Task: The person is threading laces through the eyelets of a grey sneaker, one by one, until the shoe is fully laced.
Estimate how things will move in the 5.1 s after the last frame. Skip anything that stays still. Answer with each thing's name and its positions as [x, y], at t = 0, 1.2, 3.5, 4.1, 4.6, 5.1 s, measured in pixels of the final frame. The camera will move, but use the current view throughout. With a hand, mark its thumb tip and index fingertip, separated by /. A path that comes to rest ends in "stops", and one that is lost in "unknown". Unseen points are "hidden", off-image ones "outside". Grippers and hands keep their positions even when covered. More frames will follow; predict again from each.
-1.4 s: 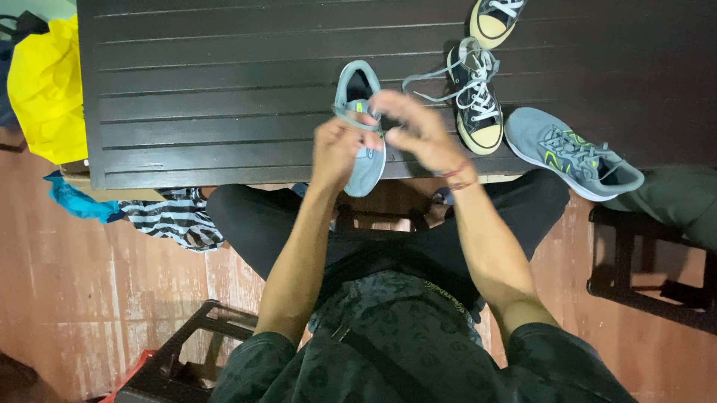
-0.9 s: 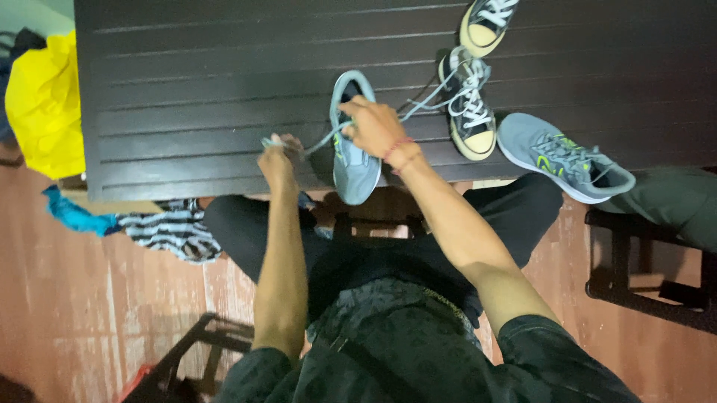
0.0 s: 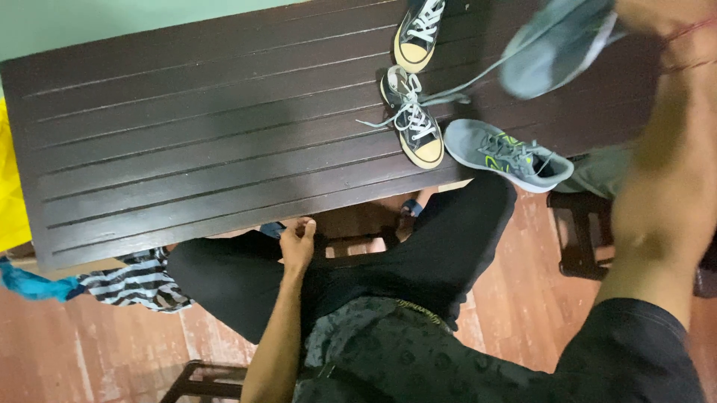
black canvas sneaker with white laces: [412, 116] [412, 116] [412, 116] [412, 116] [412, 116] [367, 140]
grey shoelace: hidden [496, 52] hidden [575, 29] [555, 7] [560, 31]
left hand: [311, 223]/[312, 220] [543, 136]/[465, 4] [322, 252]/[324, 246] [317, 244]/[315, 239] [321, 243]/[318, 238] [324, 241]/[320, 235]

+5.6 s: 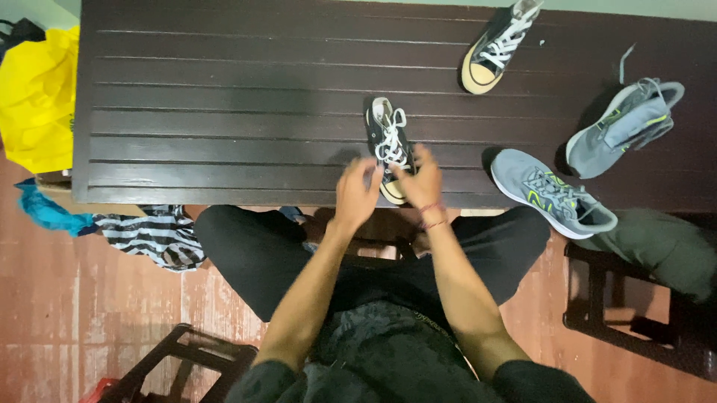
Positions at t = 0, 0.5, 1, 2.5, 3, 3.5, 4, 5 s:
grey sneaker with lime accents: [551, 195] [551, 195] [551, 195] [554, 176] [565, 169] [471, 127] [324, 159] [332, 160]
black canvas sneaker with white laces: [390, 150] [392, 150] [393, 152] [373, 155] [406, 148] [450, 168] [424, 144] [534, 90]
black canvas sneaker with white laces: [500, 47] [498, 40] [499, 79] stops
grey shoelace: [555, 190] [555, 190] [555, 190] [555, 190] [555, 190] [474, 134] [409, 134] [306, 135]
left hand: [382, 170]/[379, 163] [394, 145]/[392, 116] [395, 149]/[389, 131] [370, 146]/[360, 137] [405, 151]/[403, 146] [452, 168]/[459, 112] [341, 166]/[305, 145] [346, 160]/[312, 154]
right hand: [388, 166]/[416, 146] [468, 64]/[513, 67] [496, 151]/[526, 120] [596, 215]/[593, 211] [559, 214]/[573, 219] [491, 190]/[505, 187] [400, 192]/[438, 150] [497, 125]/[537, 92]

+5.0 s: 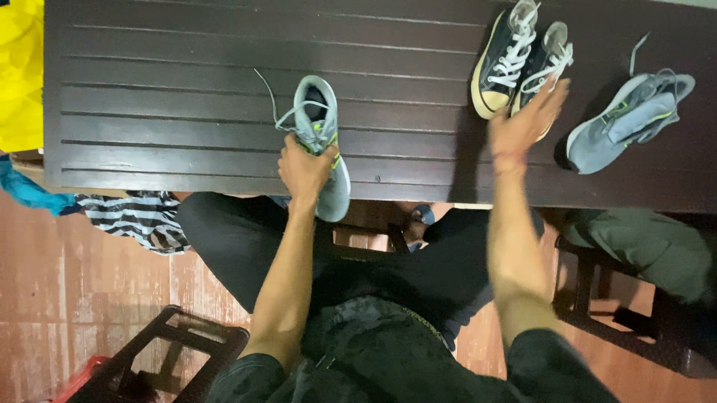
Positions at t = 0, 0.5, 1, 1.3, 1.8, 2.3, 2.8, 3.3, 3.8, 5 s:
grey sneaker with lime accents: [320, 148] [348, 149] [348, 152] [351, 151] [349, 149] [351, 148] [354, 148] stops
grey shoelace: [294, 119] [315, 114] [349, 137] [330, 125] [362, 140] [356, 132] [351, 117] [385, 141] [366, 131] [362, 142]
left hand: [336, 147]/[300, 140] [347, 149]/[327, 128] [348, 141]/[345, 128] [349, 142]/[341, 138] [335, 139]/[335, 142] [339, 137]/[338, 141] [344, 136]/[343, 139] [344, 133]/[341, 134] [365, 136]/[365, 132] [351, 145]/[349, 148]
right hand: [499, 114]/[544, 80] [359, 139]/[365, 130] [380, 146]/[378, 149] [356, 137]/[357, 126] [443, 159]/[440, 159] [375, 131]/[376, 133] [358, 129]/[361, 132] [440, 152]/[446, 148] [370, 130]/[382, 126] [348, 176]/[342, 176]

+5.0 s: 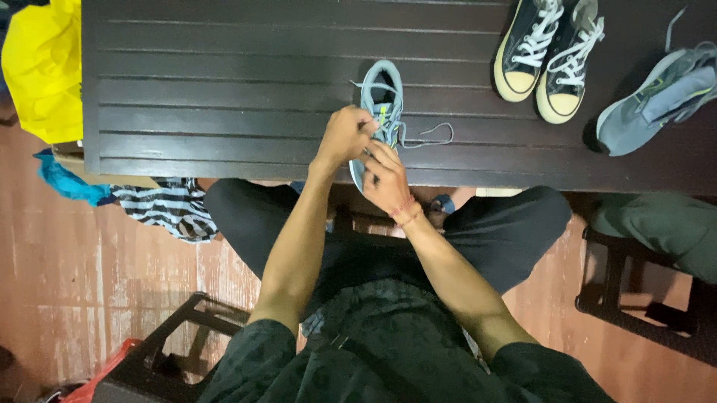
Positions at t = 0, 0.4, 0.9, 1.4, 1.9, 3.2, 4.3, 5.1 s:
grey shoelace: [383, 128] [380, 129] [367, 132] [354, 117] [352, 124] [369, 122] [371, 131] [377, 130]
left hand: [372, 130]/[370, 134] [371, 141]/[365, 142] [364, 138]/[363, 142] [338, 128]/[341, 127] [338, 130]/[315, 114] [355, 111]/[346, 95] [357, 107]/[347, 97] [360, 110]/[352, 100]
right hand: [370, 160]/[364, 160] [372, 148]/[365, 148] [377, 124]/[391, 118] [398, 108]/[401, 104] [378, 118]/[378, 115] [378, 107]/[379, 109] [372, 114]/[369, 106] [396, 117]/[391, 113]

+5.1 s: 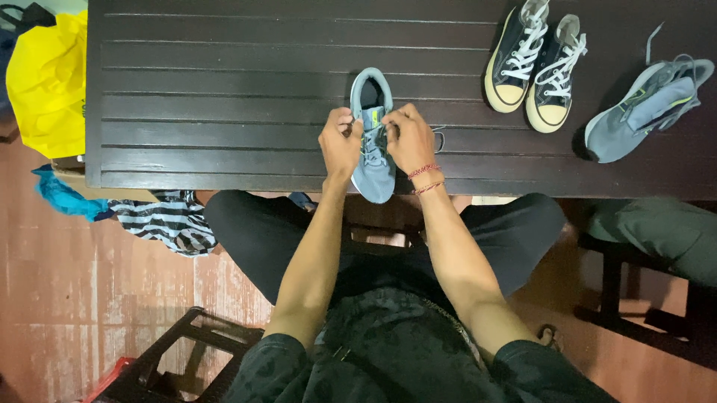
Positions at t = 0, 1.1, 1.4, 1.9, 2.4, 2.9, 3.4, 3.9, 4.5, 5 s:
grey shoelace: [373, 141] [372, 138] [383, 134] [371, 131] [357, 134] [337, 154] [330, 154] [372, 148] [390, 139] [388, 137]
left hand: [356, 122]/[348, 113] [358, 132]/[355, 124] [379, 131]/[381, 127] [352, 127]/[349, 122] [334, 141]/[334, 144] [299, 145]/[293, 140] [368, 137]/[363, 141] [359, 141]/[361, 144] [388, 139]/[387, 136] [380, 136]/[381, 124]
right hand: [391, 129]/[386, 124] [390, 128]/[389, 131] [394, 130]/[391, 132] [394, 131]/[393, 133] [394, 130]/[394, 133] [396, 129]/[397, 132] [389, 137]/[384, 131] [390, 137]/[388, 133] [397, 139]/[404, 131] [396, 138]/[404, 132]

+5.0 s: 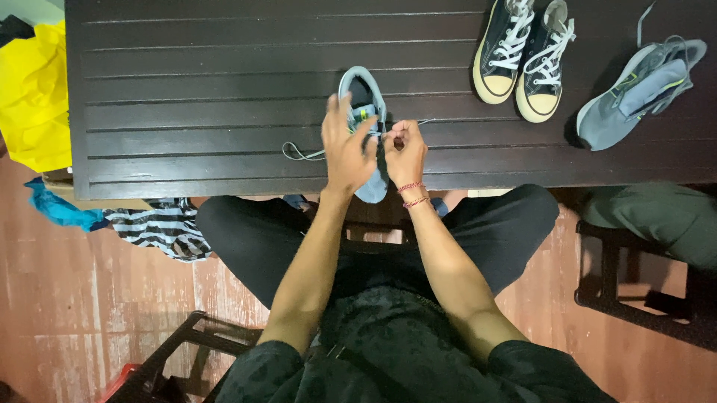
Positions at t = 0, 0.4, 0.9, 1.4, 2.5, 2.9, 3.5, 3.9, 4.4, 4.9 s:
grey shoelace: [379, 134] [348, 129] [378, 135] [339, 144] [345, 146] [364, 149] [367, 149] [409, 126] [371, 137] [388, 136]
left hand: [370, 134]/[370, 122] [317, 123]/[317, 119] [371, 131]/[373, 130] [325, 142]/[316, 127] [357, 171]/[349, 179] [362, 152]/[349, 149] [360, 149]/[357, 149] [359, 145]/[351, 148] [348, 143]/[351, 144] [348, 141]/[350, 142]
right hand: [387, 134]/[395, 128] [389, 134]/[396, 129] [392, 134]/[398, 130] [389, 134]/[393, 133] [382, 135]/[376, 130] [381, 147]/[380, 145] [379, 163]/[356, 131] [463, 91]/[468, 88] [360, 142]/[354, 134] [393, 121]/[391, 118]

